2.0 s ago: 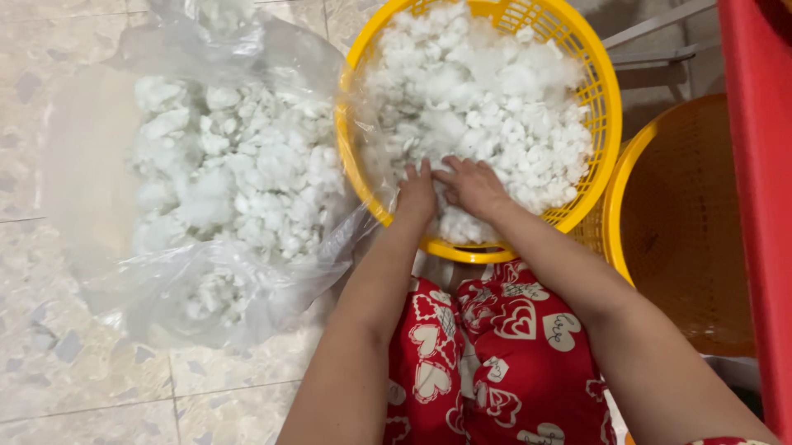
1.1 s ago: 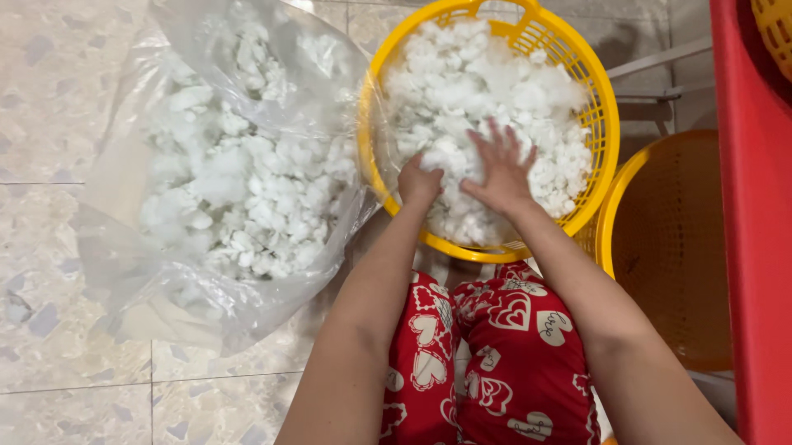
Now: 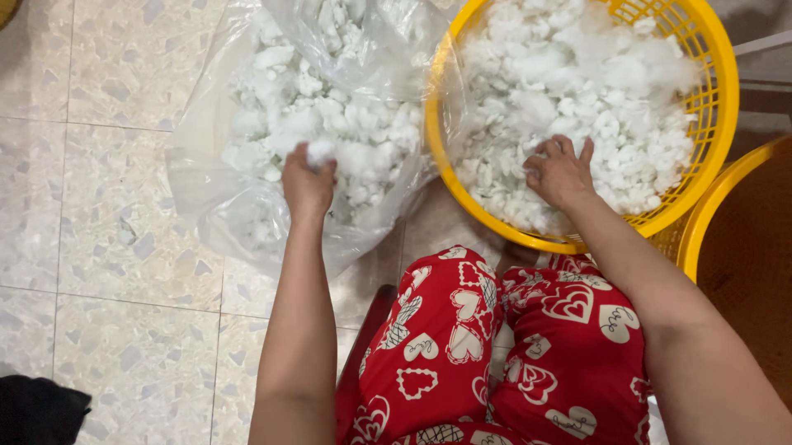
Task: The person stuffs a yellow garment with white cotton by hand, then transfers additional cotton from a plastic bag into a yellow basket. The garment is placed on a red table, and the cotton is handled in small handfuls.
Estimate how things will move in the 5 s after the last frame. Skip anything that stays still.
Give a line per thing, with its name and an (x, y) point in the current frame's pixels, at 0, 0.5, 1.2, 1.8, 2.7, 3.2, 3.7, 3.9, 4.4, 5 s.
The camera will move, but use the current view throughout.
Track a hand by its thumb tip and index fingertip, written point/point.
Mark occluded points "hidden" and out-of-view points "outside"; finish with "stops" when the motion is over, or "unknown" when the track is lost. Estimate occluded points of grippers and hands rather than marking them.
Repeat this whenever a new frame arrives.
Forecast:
clear plastic bag of cotton: (322, 124) (322, 124) (322, 124) (322, 124) (334, 112) (354, 133) (318, 151) (318, 141) (295, 123) (299, 128)
handful of white cotton: hidden hidden (565, 138) (344, 154) hidden hidden hidden hidden hidden hidden
left hand: (333, 164)/(308, 145) (480, 155)/(457, 87) (543, 148)/(558, 127) (355, 178)/(329, 126) (411, 146)/(405, 106) (414, 197)/(417, 189) (387, 161)/(388, 157) (393, 53)/(376, 24) (462, 97)/(455, 61) (528, 158)/(535, 96)
right hand: (533, 181)/(528, 169) (535, 183)/(551, 127) (574, 152)/(578, 126) (361, 173)/(336, 124) (455, 36)/(467, 24) (517, 13)/(505, 22) (494, 101)/(512, 50) (554, 114)/(568, 83) (546, 149)/(559, 94) (581, 147)/(580, 136)

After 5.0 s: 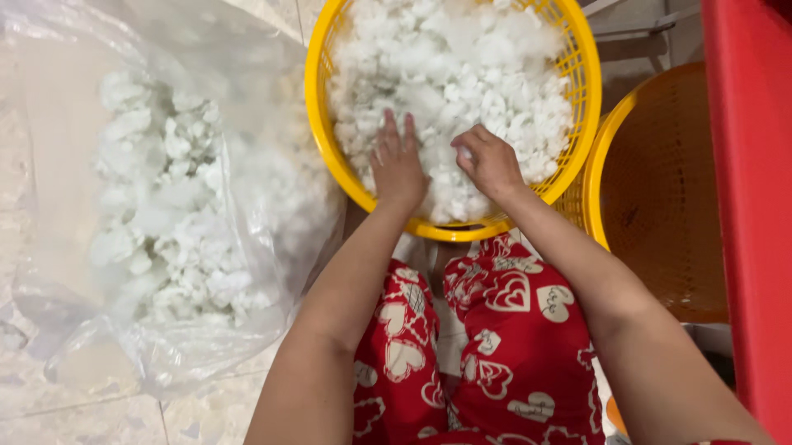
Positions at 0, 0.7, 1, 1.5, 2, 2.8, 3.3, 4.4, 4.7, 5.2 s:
clear plastic bag of cotton: (179, 198) (179, 198) (179, 198) (179, 198) (198, 223) (199, 204) stops
handful of white cotton: hidden (410, 139) (410, 148) (137, 224) (253, 203) hidden hidden hidden hidden hidden
handful of white cotton: hidden hidden hidden hidden hidden hidden (472, 155) (459, 130) (322, 175) (226, 268)
left hand: (421, 177)/(406, 118) (388, 143)/(391, 136) (359, 172)/(355, 157) (155, 238)/(131, 224) (268, 216)/(237, 192) (445, 174)/(440, 117) (478, 174)/(466, 115) (422, 145)/(414, 140) (321, 208)/(308, 197) (234, 297)/(196, 258)
right hand: (461, 156)/(457, 146) (431, 134)/(421, 121) (413, 140)/(402, 128) (118, 227)/(99, 208) (263, 218)/(247, 187) (494, 159)/(503, 101) (476, 157)/(471, 137) (460, 136)/(450, 117) (344, 188)/(312, 158) (240, 295)/(200, 268)

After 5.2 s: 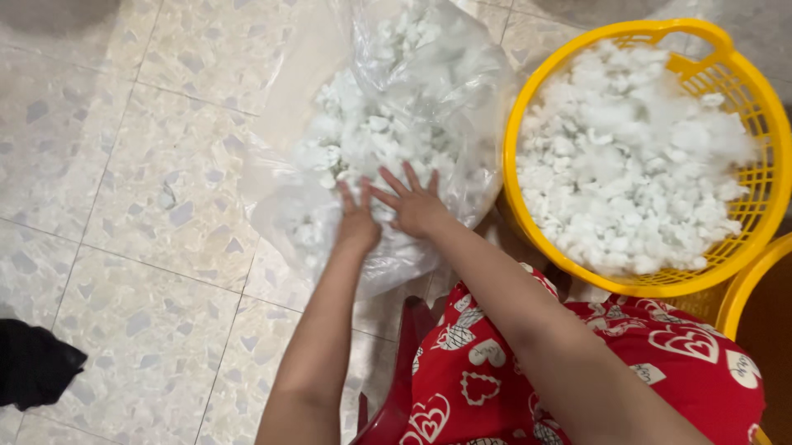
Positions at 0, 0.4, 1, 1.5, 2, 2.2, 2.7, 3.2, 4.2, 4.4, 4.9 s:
handful of white cotton: hidden hidden hidden (616, 234) (615, 202) (630, 199) (405, 187) (383, 223) hidden hidden hidden
handful of white cotton: hidden hidden hidden hidden hidden hidden hidden hidden (600, 197) (600, 197) (632, 186)
left hand: (374, 226)/(361, 178) (384, 229)/(378, 198) (492, 196)/(481, 136) (596, 245)/(614, 211) (588, 190)/(594, 187) (582, 186)/(586, 175) (374, 195)/(367, 181) (390, 249)/(368, 212) (575, 200)/(609, 164) (590, 182)/(605, 173) (608, 193)/(610, 164)
right hand: (390, 225)/(370, 187) (404, 229)/(389, 204) (521, 167)/(528, 127) (615, 247)/(638, 213) (634, 210)/(633, 201) (640, 202)/(641, 192) (422, 190)/(414, 180) (403, 250)/(380, 218) (603, 230)/(628, 191) (612, 210)/(616, 198) (648, 188)/(670, 176)

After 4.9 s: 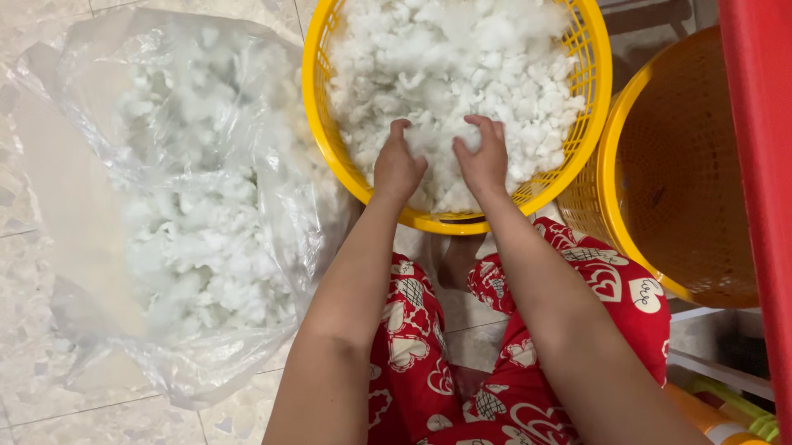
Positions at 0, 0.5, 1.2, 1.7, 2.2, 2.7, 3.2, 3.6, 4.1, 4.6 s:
handful of white cotton: (443, 142) (445, 141) (209, 289) (256, 263) hidden hidden hidden hidden hidden hidden
handful of white cotton: hidden hidden hidden hidden hidden (450, 185) (442, 162) (395, 161) (190, 264) (272, 253)
left hand: (425, 161)/(411, 130) (408, 154)/(412, 145) (228, 303)/(179, 276) (269, 284)/(236, 259) (273, 266)/(216, 215) (423, 197)/(427, 153) (428, 172)/(428, 162) (396, 162)/(387, 153) (175, 280)/(161, 270) (263, 277)/(250, 241)
right hand: (455, 139)/(467, 117) (449, 139)/(450, 131) (219, 318)/(177, 288) (257, 307)/(232, 280) (356, 179)/(340, 146) (466, 205)/(462, 171) (445, 169)/(443, 153) (395, 174)/(389, 156) (218, 268)/(176, 246) (304, 266)/(256, 246)

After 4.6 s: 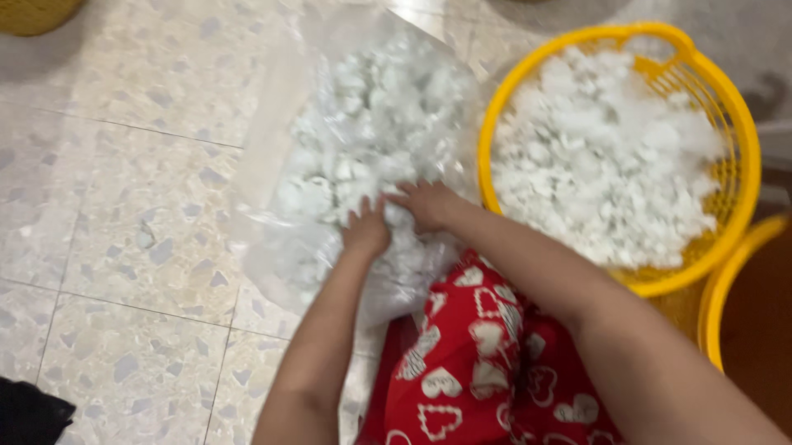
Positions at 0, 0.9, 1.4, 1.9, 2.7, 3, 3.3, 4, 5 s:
handful of white cotton: hidden hidden (566, 165) (566, 165) (575, 167) (574, 165) (558, 158) (643, 173) (506, 137)
left hand: (380, 226)/(381, 191) (585, 133)/(605, 71) (595, 149)/(602, 145) (573, 199)/(589, 132) (591, 147)/(606, 131) (590, 166)/(604, 148) (583, 151)/(592, 128) (531, 192)/(539, 167) (471, 157)/(462, 125)
right hand: (422, 233)/(387, 198) (632, 142)/(682, 96) (643, 170)/(654, 138) (607, 196)/(636, 154) (594, 202)/(628, 161) (555, 196)/(577, 166) (569, 186)/(575, 177) (714, 153)/(729, 130) (564, 116)/(554, 101)

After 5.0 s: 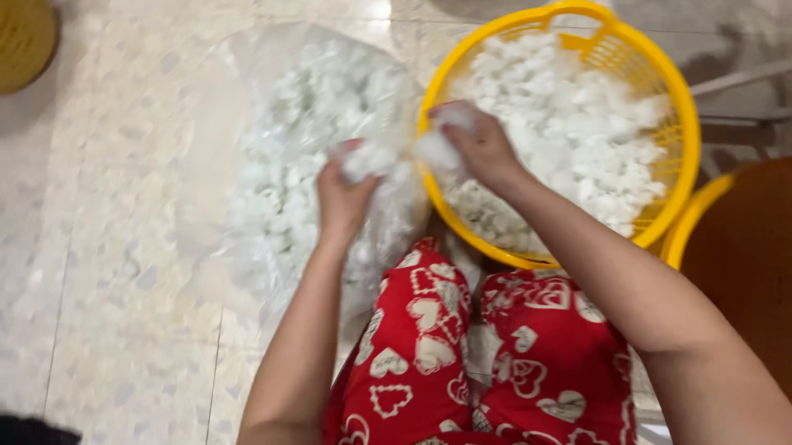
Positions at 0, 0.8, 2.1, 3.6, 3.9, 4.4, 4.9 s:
clear plastic bag of cotton: (309, 173) (298, 181) (314, 205) (324, 182) stops
handful of white cotton: (368, 161) (327, 202) hidden hidden hidden hidden hidden
handful of white cotton: hidden hidden hidden (553, 193) (546, 189) (610, 184) (548, 180)
left hand: (375, 177)/(361, 149) (367, 217)/(342, 195) (390, 188)/(387, 182) (534, 225)/(545, 159) (539, 213)/(547, 149) (507, 174)/(510, 159) (524, 170)/(527, 158)
right hand: (447, 129)/(435, 115) (346, 138)/(366, 109) (511, 100)/(498, 79) (559, 219)/(576, 167) (559, 204)/(551, 172) (614, 189)/(614, 171) (557, 184)/(561, 171)

